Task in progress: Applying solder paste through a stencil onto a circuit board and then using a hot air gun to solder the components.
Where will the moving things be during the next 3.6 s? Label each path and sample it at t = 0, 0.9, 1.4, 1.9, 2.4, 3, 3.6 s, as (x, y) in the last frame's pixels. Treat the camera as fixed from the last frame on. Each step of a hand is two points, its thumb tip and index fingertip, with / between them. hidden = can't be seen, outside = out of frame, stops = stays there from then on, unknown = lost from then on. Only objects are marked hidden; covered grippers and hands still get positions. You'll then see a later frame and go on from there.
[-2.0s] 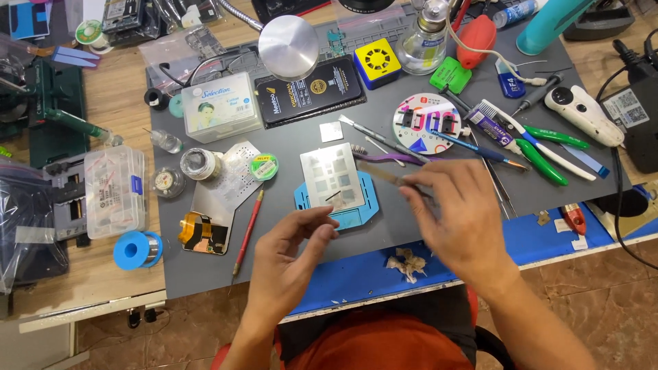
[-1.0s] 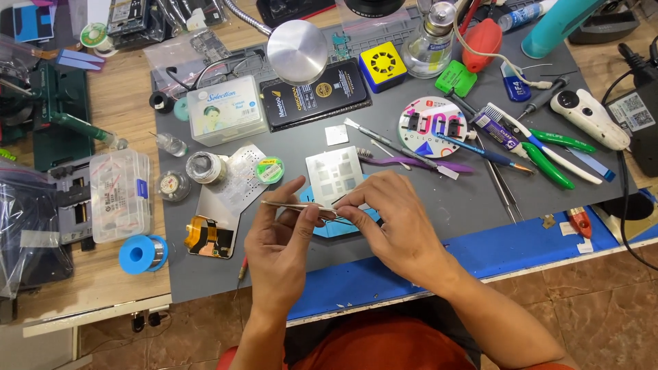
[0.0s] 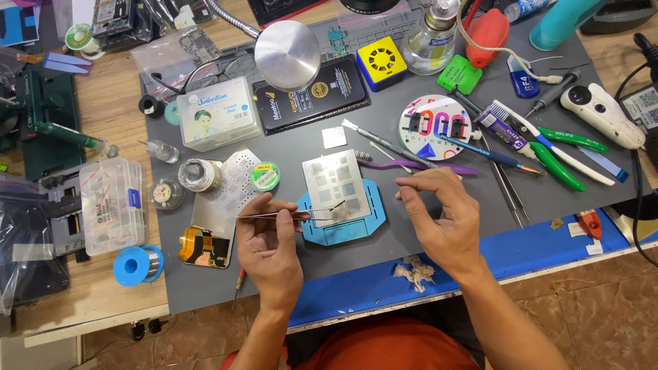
left hand: (283, 213)/(270, 200) (288, 211)/(279, 201) (290, 210)/(281, 202) stops

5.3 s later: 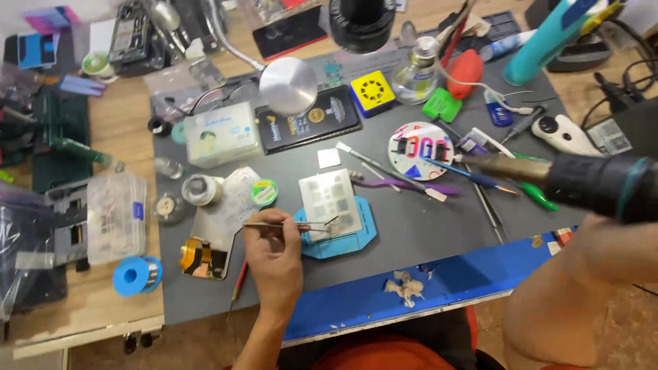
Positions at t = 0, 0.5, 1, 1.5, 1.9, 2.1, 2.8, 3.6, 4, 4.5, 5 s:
black and teal hot air gun: hidden (432, 237) (416, 234) (409, 235) (411, 232) (410, 232) (402, 227) (396, 222) (399, 223) (391, 221) (392, 222)

